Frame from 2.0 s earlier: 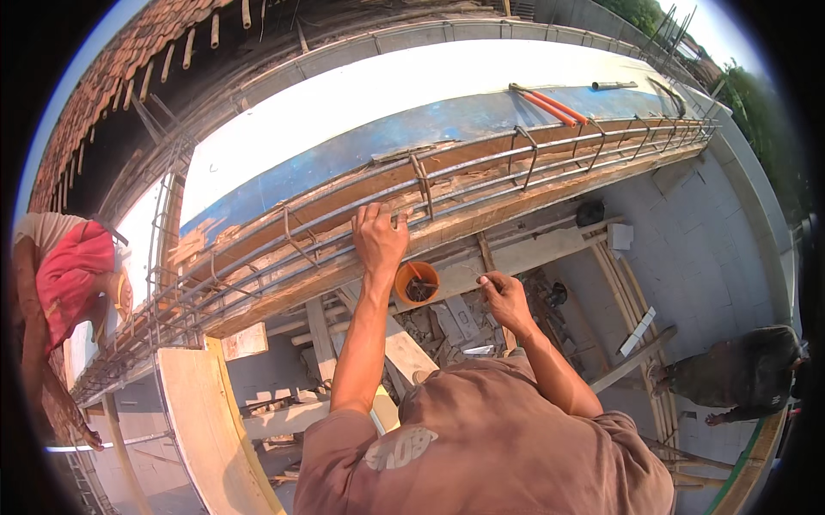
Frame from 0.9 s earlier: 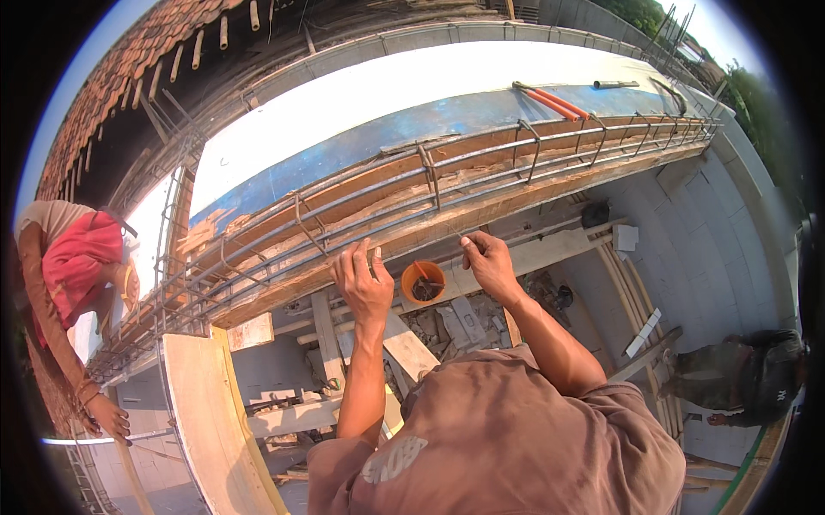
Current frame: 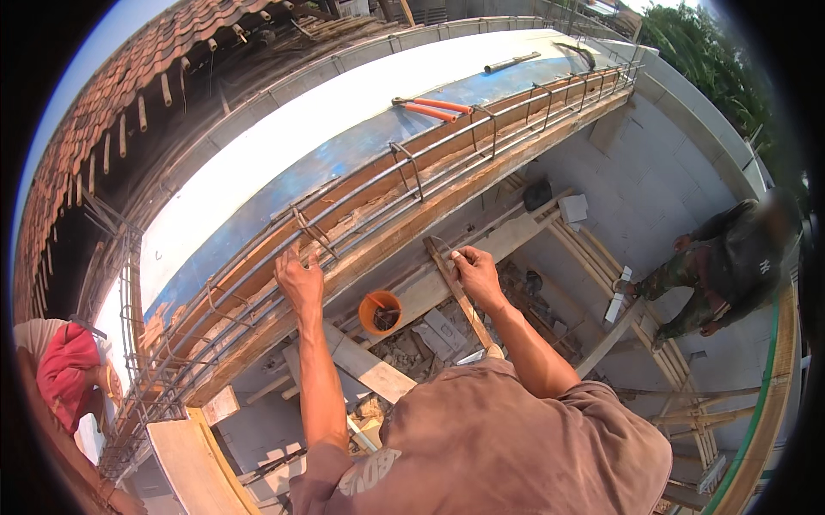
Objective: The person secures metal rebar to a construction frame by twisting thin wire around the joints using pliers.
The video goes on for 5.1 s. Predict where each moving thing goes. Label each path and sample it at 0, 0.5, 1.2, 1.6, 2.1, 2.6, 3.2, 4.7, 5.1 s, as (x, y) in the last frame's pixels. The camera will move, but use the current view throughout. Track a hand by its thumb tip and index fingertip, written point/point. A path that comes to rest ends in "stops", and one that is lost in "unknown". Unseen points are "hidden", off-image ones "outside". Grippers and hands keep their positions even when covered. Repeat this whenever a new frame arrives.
thin tie wire: (445, 247) (491, 208) (416, 175) (404, 182) (398, 185) (380, 188) (390, 189) (402, 193) (403, 193)
left hand: (319, 256)/(309, 249) (401, 205)/(387, 184) (393, 197)/(388, 186) (391, 199)/(385, 183) (397, 197)/(387, 188) (382, 203)/(375, 193) (384, 197)/(387, 191) (399, 194)/(393, 182) (400, 193)/(396, 187)
right hand: (454, 251)/(449, 259) (496, 198)/(491, 204) (428, 173)/(424, 171) (412, 177)/(402, 175) (403, 174)/(401, 170) (391, 183)/(389, 176) (398, 210)/(390, 186) (408, 186)/(405, 182) (437, 176)/(433, 161)

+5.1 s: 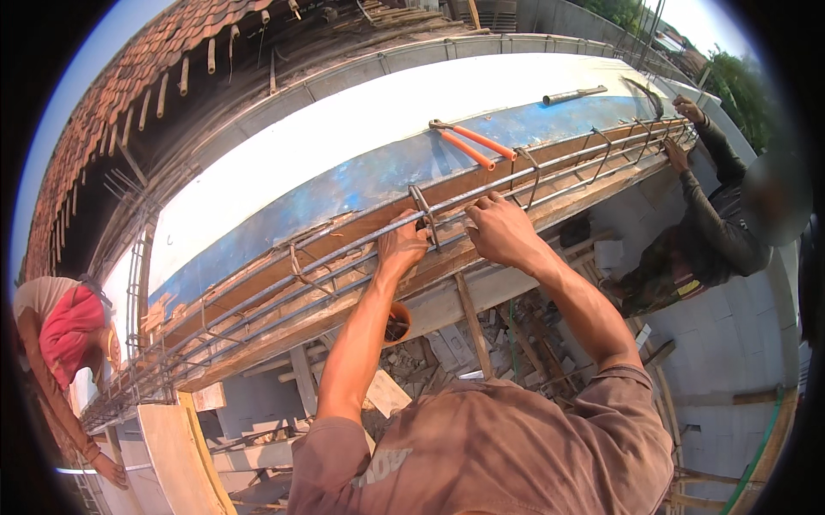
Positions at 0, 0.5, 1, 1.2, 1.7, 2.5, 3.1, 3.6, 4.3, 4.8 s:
orange-handled pliers: (469, 140) (472, 127) (538, 261) (516, 222) (488, 217) (483, 224) (483, 226) (495, 215) (477, 213) (480, 220)
left hand: (424, 228)/(422, 219) (439, 226)/(427, 213) (440, 230)/(434, 215) (435, 226)/(426, 211) (432, 226)/(432, 208) (436, 222)/(437, 211) (433, 227)/(435, 216) (434, 225)/(436, 219) (438, 221)/(432, 209) (431, 219)/(433, 210)
right hand: (465, 224)/(465, 206) (488, 146)/(490, 132) (585, 252)/(577, 228) (560, 236)/(553, 209) (528, 228)/(529, 198) (527, 239)/(499, 217) (533, 246)/(534, 247) (533, 225)/(534, 228) (527, 218)/(522, 225) (526, 224)/(513, 228)

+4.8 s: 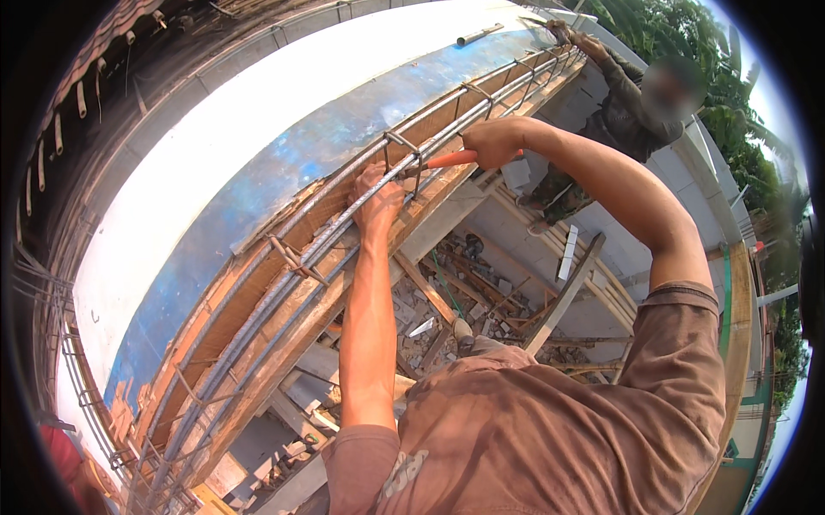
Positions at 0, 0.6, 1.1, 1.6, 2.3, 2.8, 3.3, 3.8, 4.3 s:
orange-handled pliers: (445, 161) (460, 169) (442, 163) (448, 176) (452, 177) (458, 179) (448, 165) (444, 162) (455, 150)
thin tie wire: hidden hidden (501, 194) (505, 200) (497, 202) (500, 214) (500, 211) (500, 208) (509, 190)
left hand: (388, 174)/(384, 166) (396, 180)/(391, 174) (392, 176)/(389, 176) (389, 176)/(386, 175) (392, 180)/(394, 181) (394, 185)/(383, 176) (395, 185)/(388, 178) stops
right hand: (491, 154)/(472, 162) (496, 187)/(485, 173) (477, 151)/(475, 136) (484, 176)/(486, 166) (492, 177)/(455, 174) (485, 184)/(453, 175) (491, 175)/(475, 168) (493, 161)/(451, 156) (499, 150)/(489, 147)

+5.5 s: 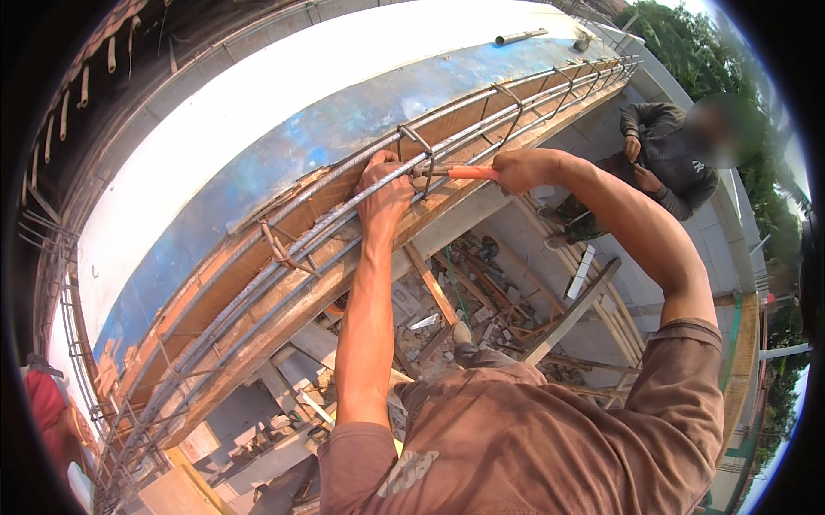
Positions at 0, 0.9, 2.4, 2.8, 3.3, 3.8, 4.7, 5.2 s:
orange-handled pliers: (464, 171) (467, 164) (468, 171) (467, 185) (472, 188) (472, 192) (497, 184) (551, 198)
thin tie wire: hidden hidden (501, 211) (517, 147) (520, 133) (537, 136) (513, 176) (529, 138)
right hand: (506, 184)/(505, 186) (513, 174)/(506, 175) (499, 189)/(508, 157) (497, 201)/(502, 203) (523, 209)/(505, 214) (524, 205)/(516, 210) (526, 234)/(520, 231) (532, 259)/(530, 257)

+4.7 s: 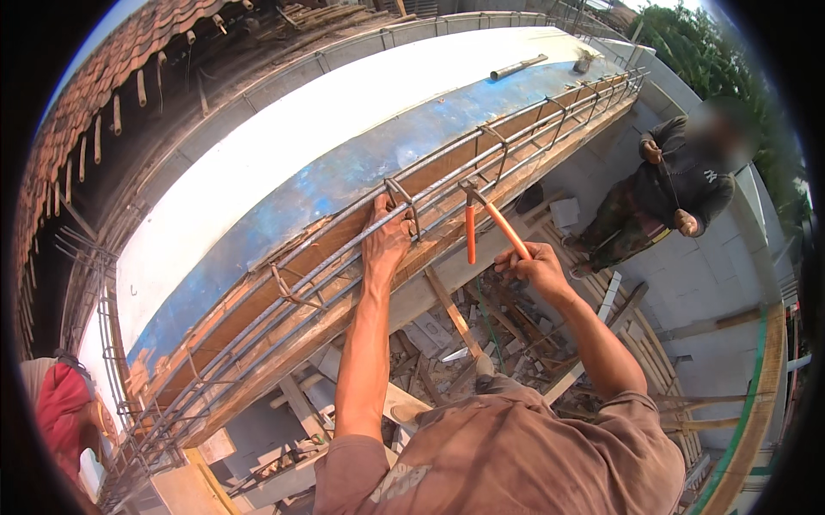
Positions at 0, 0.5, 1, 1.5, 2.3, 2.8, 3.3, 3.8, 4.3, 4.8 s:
orange-handled pliers: (487, 221) (535, 232) (628, 235) (557, 278) (505, 282) (467, 205) (453, 204) (445, 209) (465, 215) (439, 212)
thin tie wire: (503, 212) (509, 175) (545, 163) (542, 162) (525, 184) (520, 128) (510, 116) (493, 161) (475, 206) (458, 249)
left hand: (404, 222)/(402, 208) (401, 222)/(396, 213) (404, 218)/(395, 217) (522, 294)/(493, 245) (496, 277)/(494, 270) (398, 229)/(392, 220) (399, 224)/(393, 219) (401, 222)/(394, 214) (408, 224)/(402, 222) (396, 223)/(390, 220)
right hand: (518, 269)/(512, 266) (519, 294)/(516, 292) (564, 268)/(564, 255) (550, 342)/(543, 339) (530, 320)/(514, 310) (509, 217)/(486, 193) (485, 210)/(468, 187) (490, 209)/(469, 193) (493, 227)/(477, 203) (480, 213)/(454, 199)

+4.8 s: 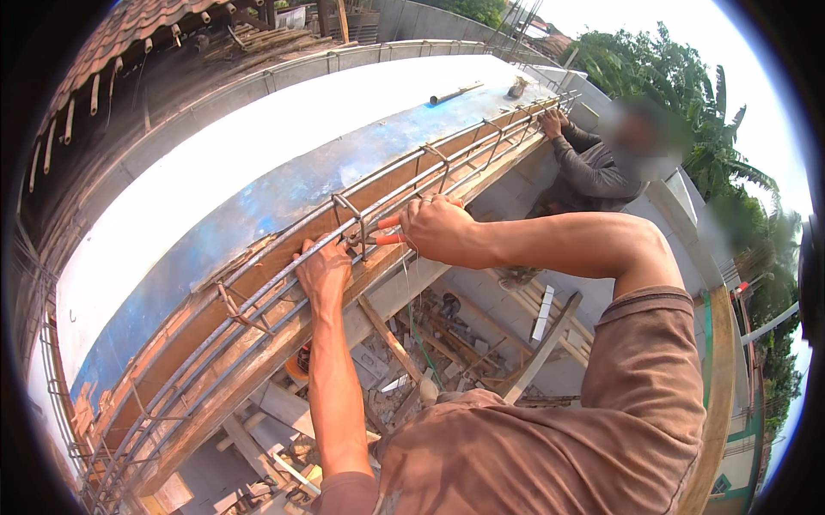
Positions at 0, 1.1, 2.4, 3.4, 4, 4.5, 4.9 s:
orange-handled pliers: (387, 232) (411, 244) (408, 234) (398, 226) (400, 235) (409, 242) (437, 265)
thin tie wire: (406, 268) hidden hidden hidden hidden hidden (505, 285)
left hand: (343, 244)/(336, 242) (349, 245)/(342, 238) (344, 242)/(345, 243) (350, 244)/(348, 243) (346, 241)/(344, 241) (418, 260)/(404, 213) (465, 257)/(454, 256)
right hand: (427, 232)/(401, 219) (429, 266)/(439, 262) (421, 241)/(442, 242) (440, 218)/(429, 203) (434, 240)/(430, 235) (424, 258)/(428, 255) (450, 286)/(459, 292)

